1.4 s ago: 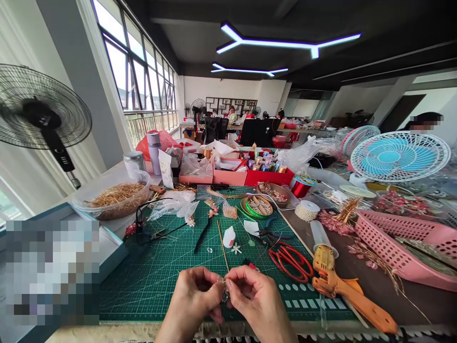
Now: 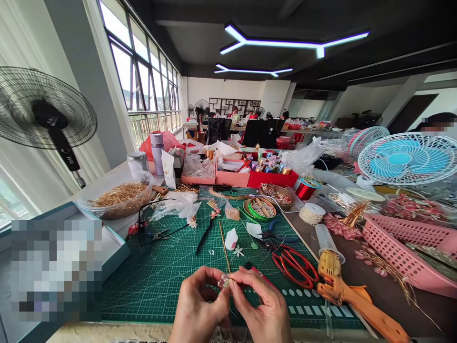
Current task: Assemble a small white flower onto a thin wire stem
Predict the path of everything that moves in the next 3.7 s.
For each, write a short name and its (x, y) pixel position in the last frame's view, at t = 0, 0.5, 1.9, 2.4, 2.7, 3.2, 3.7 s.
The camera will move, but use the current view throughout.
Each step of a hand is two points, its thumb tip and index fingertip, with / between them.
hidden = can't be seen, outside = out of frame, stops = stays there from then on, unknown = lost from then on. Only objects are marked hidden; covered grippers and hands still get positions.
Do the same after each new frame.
left hand: (232, 281)/(225, 285) (234, 279)/(225, 289) (227, 280)/(219, 291) (228, 283)/(224, 287) (227, 278)/(222, 277) (229, 283)/(221, 277) (223, 281)/(224, 278)
right hand: (234, 280)/(229, 281) (231, 279)/(226, 284) (237, 284)/(222, 274) (230, 277)/(223, 282) (239, 278)/(233, 264) (231, 278)/(224, 278) (232, 277)/(222, 273)

